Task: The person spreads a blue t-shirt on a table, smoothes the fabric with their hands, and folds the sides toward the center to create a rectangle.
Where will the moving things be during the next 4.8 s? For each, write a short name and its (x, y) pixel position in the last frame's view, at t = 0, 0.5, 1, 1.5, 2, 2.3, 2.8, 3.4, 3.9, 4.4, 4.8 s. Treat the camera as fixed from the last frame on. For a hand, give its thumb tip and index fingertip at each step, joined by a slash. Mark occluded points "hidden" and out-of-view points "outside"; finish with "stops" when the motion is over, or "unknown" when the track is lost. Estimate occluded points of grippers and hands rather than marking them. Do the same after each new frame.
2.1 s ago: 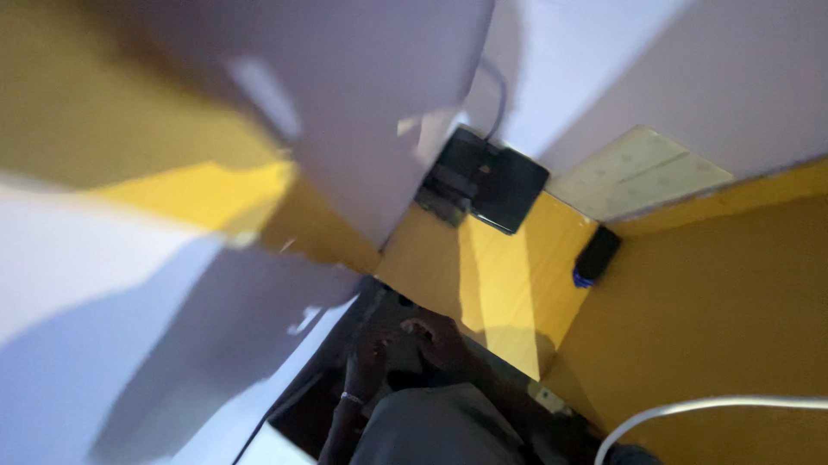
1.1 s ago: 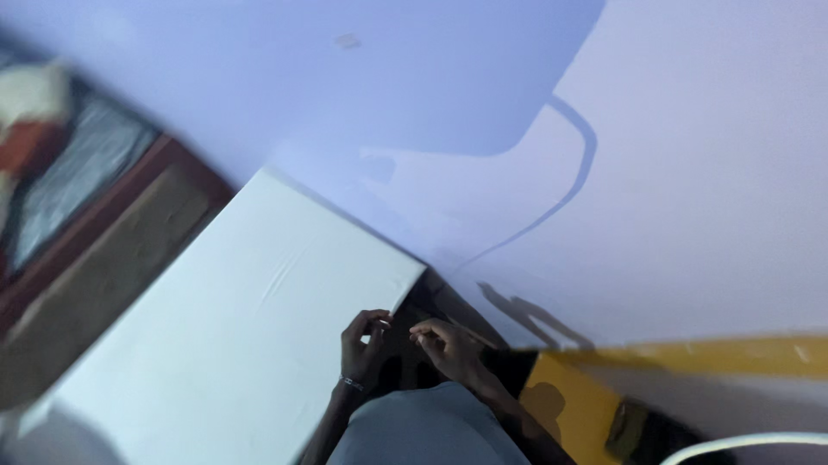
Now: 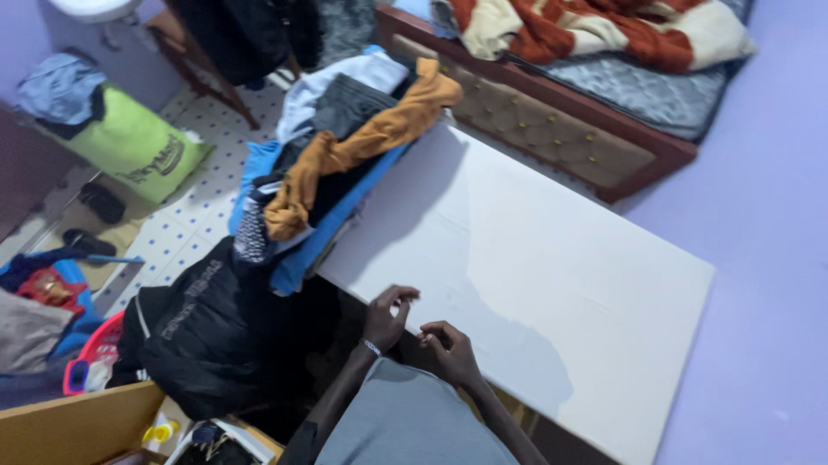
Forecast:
blue t-shirt: (339, 217) (339, 217) (339, 217) (381, 58) (390, 32) outside outside (633, 122) (596, 170) (589, 175) (613, 161)
orange garment: (349, 149) (349, 149) outside outside outside outside outside outside stops
left hand: (406, 301)/(415, 294) (362, 108)/(335, 55) (353, 79)/(335, 4) (332, 51)/outside (308, 27)/outside (311, 38)/outside (348, 70)/(334, 1) (508, 137)/(492, 131) (495, 188)/(498, 198) (488, 186)/(482, 175) (470, 129)/(486, 101)
right hand: (429, 336)/(423, 331) (399, 175)/(393, 179) (364, 126)/(369, 126) (360, 122)/(369, 120) (451, 43)/(442, 39) outside outside (556, 164)/(563, 154) (589, 205)/(586, 217) (720, 179)/(706, 168) (806, 250)/(798, 233)

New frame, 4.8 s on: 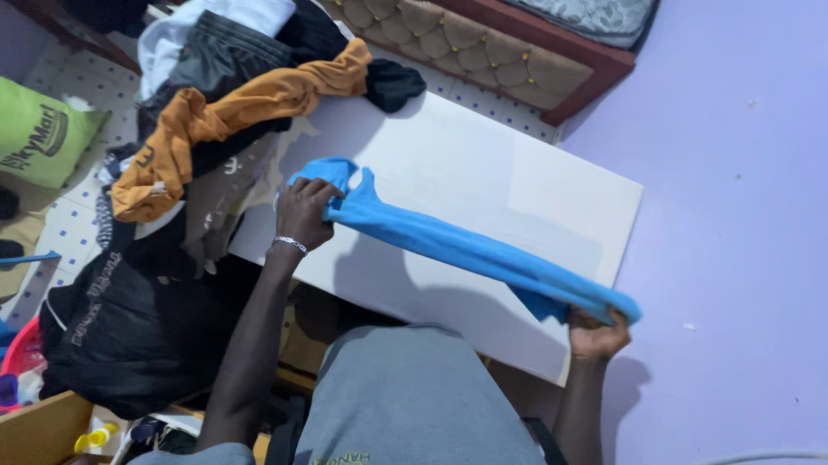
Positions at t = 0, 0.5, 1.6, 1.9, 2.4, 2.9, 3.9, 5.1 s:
blue t-shirt: (453, 245) (423, 262) (418, 260) (419, 260) (423, 261) (421, 260) (409, 271) (411, 286)
left hand: (328, 224)/(338, 199) (370, 245)/(382, 232) (413, 272)/(415, 274) (403, 286)/(414, 280) (399, 285)/(411, 279) (386, 211)/(394, 196) (334, 282)/(343, 267) (354, 288)/(358, 284)
right hand: (617, 307)/(611, 292) (542, 337)/(551, 338) (436, 272)/(446, 246) (429, 235)/(434, 220) (429, 237)/(427, 234) (417, 265)/(415, 247) (426, 275)/(422, 264) (443, 328)/(440, 314)

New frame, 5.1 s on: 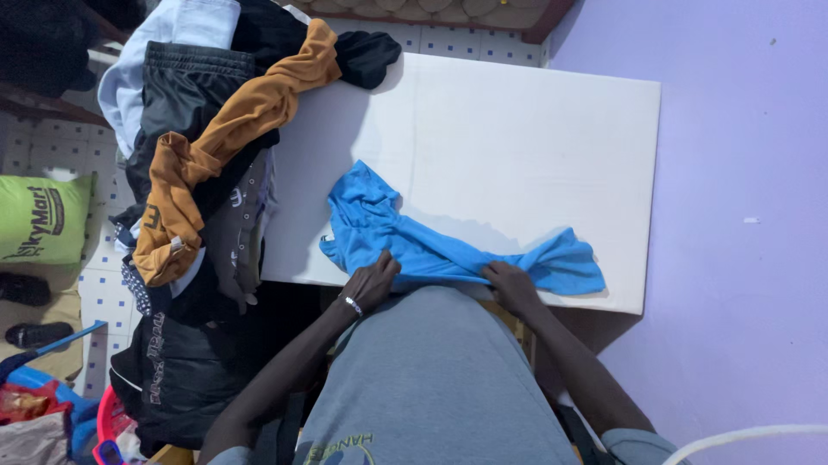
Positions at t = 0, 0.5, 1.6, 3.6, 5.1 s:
blue t-shirt: (446, 254) (437, 246) (459, 217) (555, 44) (462, 164)
left hand: (391, 274)/(394, 268) (360, 279)/(362, 268) (383, 252)/(374, 231) outside (336, 276)/(343, 264)
right hand: (491, 285)/(484, 272) (559, 280)/(557, 250) (582, 270)/(583, 250) (808, 78)/(803, 67) (589, 292)/(584, 285)

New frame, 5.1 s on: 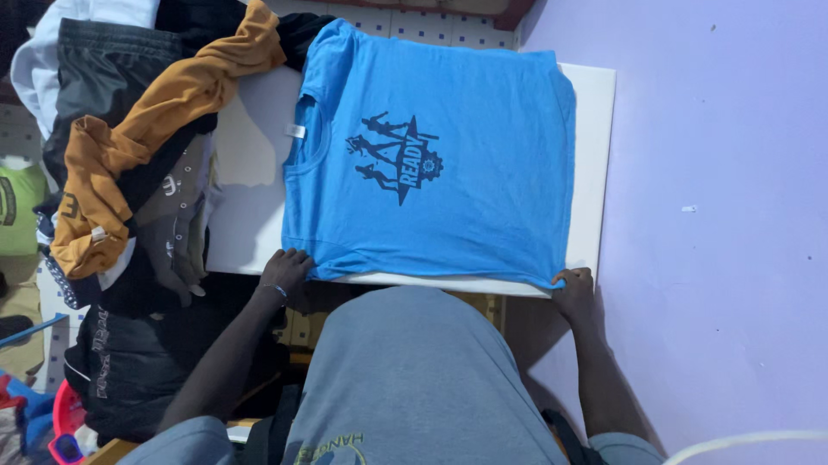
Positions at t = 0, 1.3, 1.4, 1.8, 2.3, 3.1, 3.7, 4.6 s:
black garment: (287, 32) (287, 32) (287, 32) (287, 32) (287, 32) (287, 32) (208, 11) (238, 41)
left hand: (305, 277)/(311, 264) (371, 274)/(375, 273) (371, 273)/(375, 273) (324, 238)/(317, 229) (285, 233)/(274, 239) (298, 68)/(290, 62) outside/(274, 1) (302, 108)/(290, 116)
right hand: (561, 287)/(557, 280) (544, 295)/(546, 289) (543, 295)/(546, 289) (536, 283)/(542, 273) (468, 264)/(472, 234) (455, 257)/(469, 227) (454, 248)/(467, 222) (458, 248)/(471, 225)

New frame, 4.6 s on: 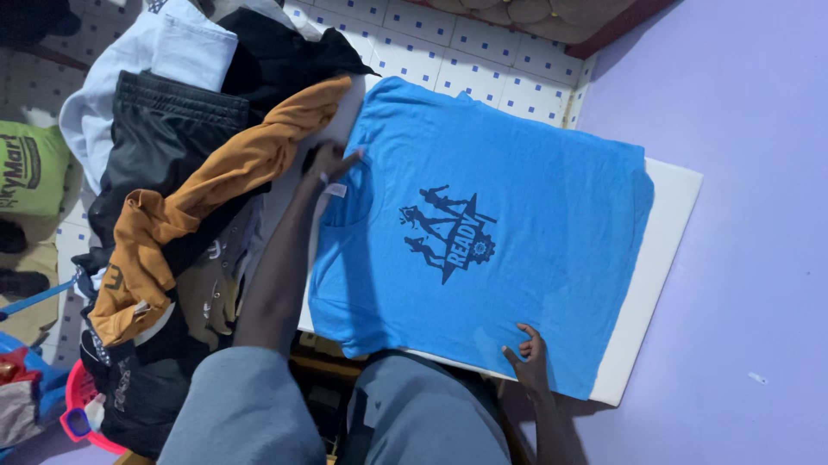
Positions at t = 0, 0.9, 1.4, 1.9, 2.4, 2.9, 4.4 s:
blue t-shirt: (481, 235) (488, 237) (488, 238) (496, 258) (502, 254) (495, 253) (489, 240)
left hand: (356, 154)/(342, 157) (323, 229)/(316, 233) (332, 279)/(315, 283) (394, 348)/(395, 335) (426, 362)/(432, 358) (425, 357)/(428, 353) (546, 357)/(555, 340)
right hand: (498, 346)/(517, 322) (504, 351)/(523, 325) (490, 387)/(496, 368) (532, 397)/(540, 387) (603, 403)/(626, 402) (599, 411)/(606, 403) (642, 264)/(648, 267)

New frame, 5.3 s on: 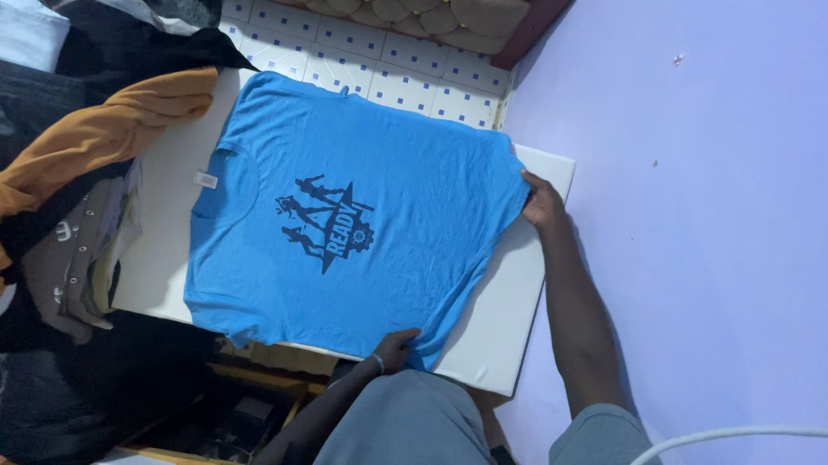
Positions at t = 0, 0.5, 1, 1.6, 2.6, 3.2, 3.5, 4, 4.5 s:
blue t-shirt: (356, 220) (356, 224) (359, 231) (361, 240) (378, 235) (384, 243) (375, 245) (381, 244) (370, 244)
left hand: (410, 348)/(424, 328) (452, 369)/(461, 359) (474, 399)/(478, 398) (486, 393)/(491, 391) (367, 341)/(378, 308) (355, 357)/(380, 338) (365, 317)/(375, 285) (358, 373)/(371, 337) (374, 367)/(389, 339)
right hand: (523, 172)/(514, 170) (543, 161)/(543, 146) (539, 160)/(547, 140) (540, 160)/(542, 146) (394, 352)/(389, 322) (398, 359)/(385, 331) (374, 319)/(378, 283) (366, 372)/(377, 337) (402, 356)/(415, 332)

